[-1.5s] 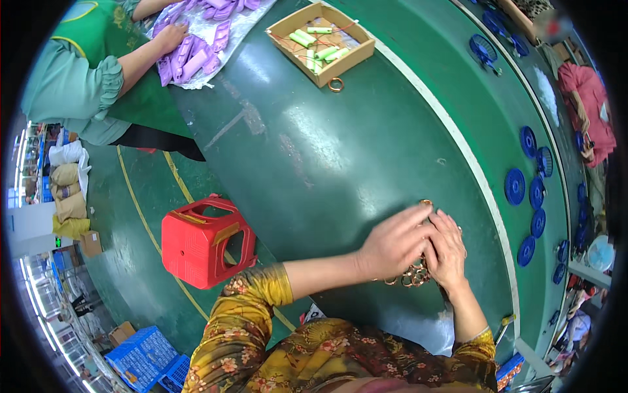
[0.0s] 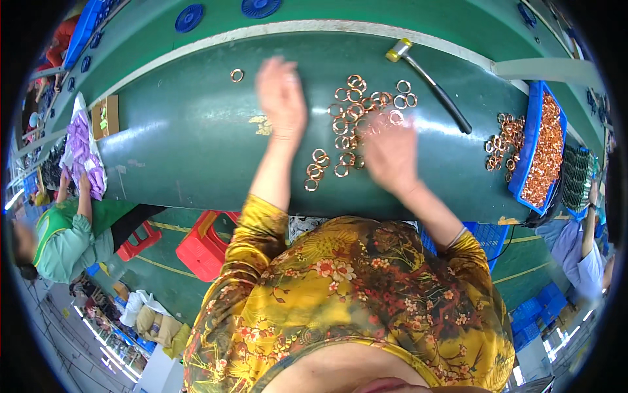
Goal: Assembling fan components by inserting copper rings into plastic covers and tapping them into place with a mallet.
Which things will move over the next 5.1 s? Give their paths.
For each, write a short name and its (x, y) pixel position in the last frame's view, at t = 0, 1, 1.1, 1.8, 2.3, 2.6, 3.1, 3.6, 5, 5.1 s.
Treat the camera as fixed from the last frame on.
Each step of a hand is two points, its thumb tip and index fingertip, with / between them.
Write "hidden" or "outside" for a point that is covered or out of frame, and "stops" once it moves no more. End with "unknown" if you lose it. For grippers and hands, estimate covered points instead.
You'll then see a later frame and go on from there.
small blue plastic basket: hidden (505, 243) (505, 243) (474, 231) (487, 230) (486, 236) (486, 236) (465, 210) (472, 294) (472, 294)
large blue plastic crate: hidden (502, 260) (502, 260) (472, 251) (487, 251) (488, 256) (488, 256) (488, 256) (486, 274) (485, 273)
small pile of copper rings: (358, 123) (476, 136) (479, 139) (484, 153) (484, 153) (484, 153) hidden hidden hidden hidden
left hand: (293, 73)/(291, 64) (412, 96)/(401, 74) (409, 93)/(398, 75) (479, 221)/(485, 219) (498, 277)/(502, 276) (526, 235)/(538, 236) (537, 232)/(543, 231) (461, 212)/(462, 203) (484, 298)/(488, 297) (485, 300)/(489, 299)
right hand: (362, 149)/(365, 140) (416, 132)/(419, 117) (425, 143)/(427, 131) (469, 294)/(466, 295) (464, 232)/(464, 228) (411, 276)/(409, 275) (443, 246)/(439, 244) (469, 217)/(477, 218) (440, 301)/(439, 305) (441, 299)/(440, 303)

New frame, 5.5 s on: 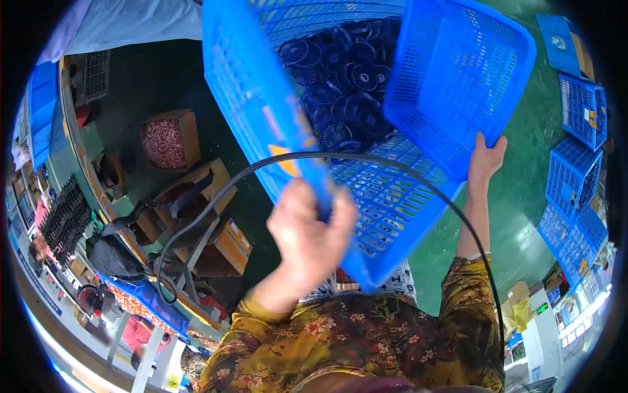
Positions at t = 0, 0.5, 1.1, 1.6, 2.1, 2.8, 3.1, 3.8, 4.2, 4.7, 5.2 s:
small blue plastic basket: (456, 84) (319, 115) (291, 129) (263, 102) (293, 104) (278, 123) (278, 125) (284, 129) (289, 135) (302, 129) (294, 132)
large blue plastic crate: (343, 118) (332, 105) (338, 95) (335, 103) (328, 107) (264, 161) (292, 152) (321, 139) (307, 158) (303, 150) (343, 110)
left hand: (342, 192)/(325, 207) (228, 154)/(225, 167) (255, 161)/(258, 153) (268, 131)/(247, 122) (304, 134)/(282, 126) (253, 150)/(248, 135) (264, 148)/(262, 142) (282, 155)/(278, 147) (302, 154)/(303, 153) (307, 155)/(305, 150) (292, 161)/(290, 159)
right hand: (481, 132)/(491, 132) (368, 137)/(370, 127) (332, 130)/(330, 125) (459, 85)/(470, 86) (450, 79)/(450, 85) (309, 220)/(327, 206) (398, 173)/(400, 175) (432, 151)/(435, 155) (415, 184)/(418, 183) (403, 186)/(414, 179) (467, 75)/(469, 78)

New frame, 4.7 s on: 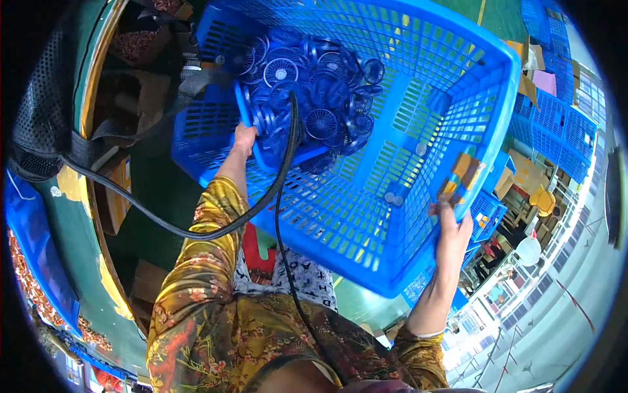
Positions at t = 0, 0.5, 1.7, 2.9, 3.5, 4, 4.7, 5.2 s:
small blue plastic basket: (289, 106) (289, 105) (294, 126) (228, 325) (170, 352) (136, 342) (128, 356) (128, 359)
large blue plastic crate: (353, 133) (323, 113) (282, 83) stops
round blue fan cover: hidden hidden hidden hidden hidden hidden (105, 347) (112, 361)
left hand: (256, 132)/(256, 126) (250, 129)/(250, 126) (237, 165)/(239, 149) (263, 366)/(248, 358) (211, 380)/(206, 378) (171, 361)/(167, 360) (167, 372)/(159, 360) (149, 375)/(149, 369)
right hand: (446, 198)/(443, 197) (436, 150)/(434, 152) (482, 124)/(449, 101) (552, 41)/(495, 10) (493, 27)/outside unknown

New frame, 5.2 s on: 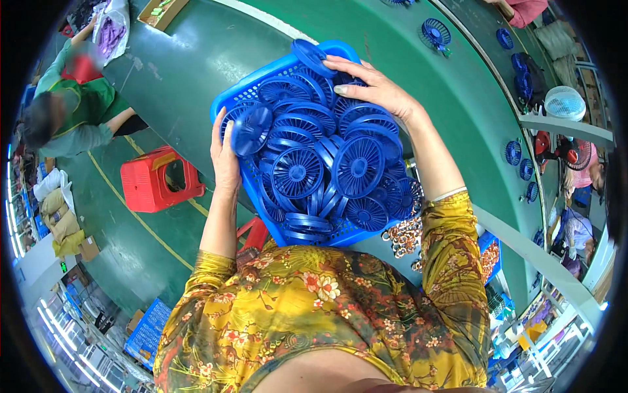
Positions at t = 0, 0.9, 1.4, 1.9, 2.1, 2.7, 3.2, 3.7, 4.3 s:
small blue plastic basket: (312, 152) (309, 145) (316, 134) (295, 121) (280, 112) stops
round blue fan cover: (358, 165) (370, 104) hidden hidden hidden hidden hidden hidden hidden
red plastic stool: (251, 236) (251, 236) hidden hidden hidden (170, 195) (229, 216) (272, 230) hidden
left hand: (231, 123)/(225, 107) (210, 92)/(214, 81) (234, 78)/(232, 76) (174, 84)/(174, 89) (170, 87)/(170, 90) (196, 166)/(193, 165) (277, 222)/(274, 228) (275, 241)/(284, 236) (327, 227)/(338, 221)
right hand: (340, 89)/(326, 66) (395, 119)/(392, 102) (429, 211)/(448, 198) (387, 135)/(387, 116) (384, 95)/(377, 83) outside (397, 361)/(406, 368) (366, 262)/(371, 258) (372, 263)/(375, 259)

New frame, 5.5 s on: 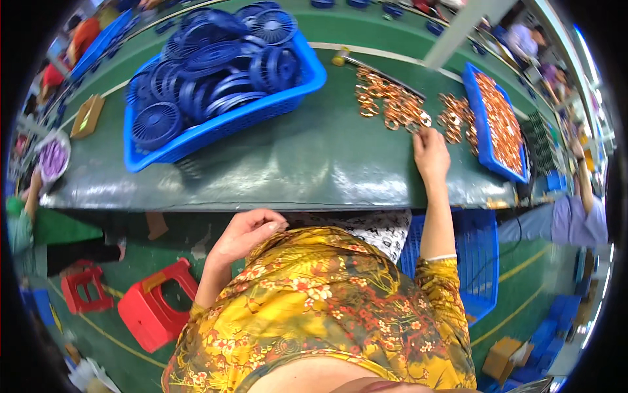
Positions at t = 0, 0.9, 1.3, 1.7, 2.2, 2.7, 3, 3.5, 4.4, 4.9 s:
round blue fan cover: (275, 69) (285, 83) (319, 194) (329, 186) (348, 157) (347, 156) (352, 193) (349, 178) (349, 175) (338, 164)
copper ring: hidden (433, 131) (425, 135) (408, 142) (362, 165) (352, 160) (353, 167) (354, 180) (364, 177) hidden
left hand: (277, 225)/(283, 224) (270, 78)/(265, 63) (327, 212)/(328, 161) (329, 213)/(335, 170) (323, 136)/(337, 150) (338, 151)/(339, 137) (352, 188)/(355, 164) (348, 173)/(347, 157) (336, 169)/(340, 158) (331, 171)/(332, 151)
right hand: (417, 134)/(423, 133) (440, 128)/(444, 130) (420, 141)/(423, 139) (403, 150)/(403, 148) (355, 177)/(366, 172) (344, 170)/(356, 157) (350, 205)/(346, 182) (352, 191)/(354, 168) (354, 188)/(366, 185) (346, 179)/(350, 181)

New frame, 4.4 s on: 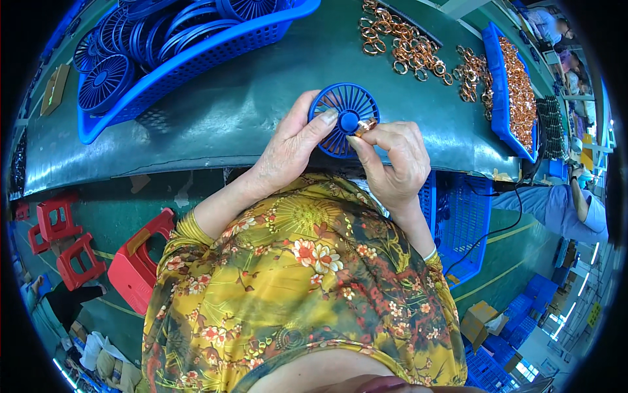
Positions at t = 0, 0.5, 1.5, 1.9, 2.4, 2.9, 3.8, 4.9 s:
round blue fan cover: (345, 121) (336, 104) (334, 132) (348, 138) (348, 85) (340, 74) stops
round blue fan cover: (249, 5) (249, 5) (249, 5) (249, 5) (249, 5) (249, 5) outside (349, 91)
copper ring: hidden hidden hidden hidden hidden hidden (417, 74) (355, 99)
left hand: (330, 113)/(336, 98) (323, 115)/(325, 89) (328, 142)/(322, 114) (340, 149)/(338, 121) (340, 104)/(353, 83) (316, 48)/(319, 28) outside (344, 101)/(333, 77)
right hand: (352, 138)/(368, 138) (341, 126)/(347, 128) (334, 135)/(335, 103) (349, 140)/(352, 119) (387, 82)/(403, 69) (394, 71)/(404, 71) (409, 87)/(414, 88) (353, 116)/(358, 107)

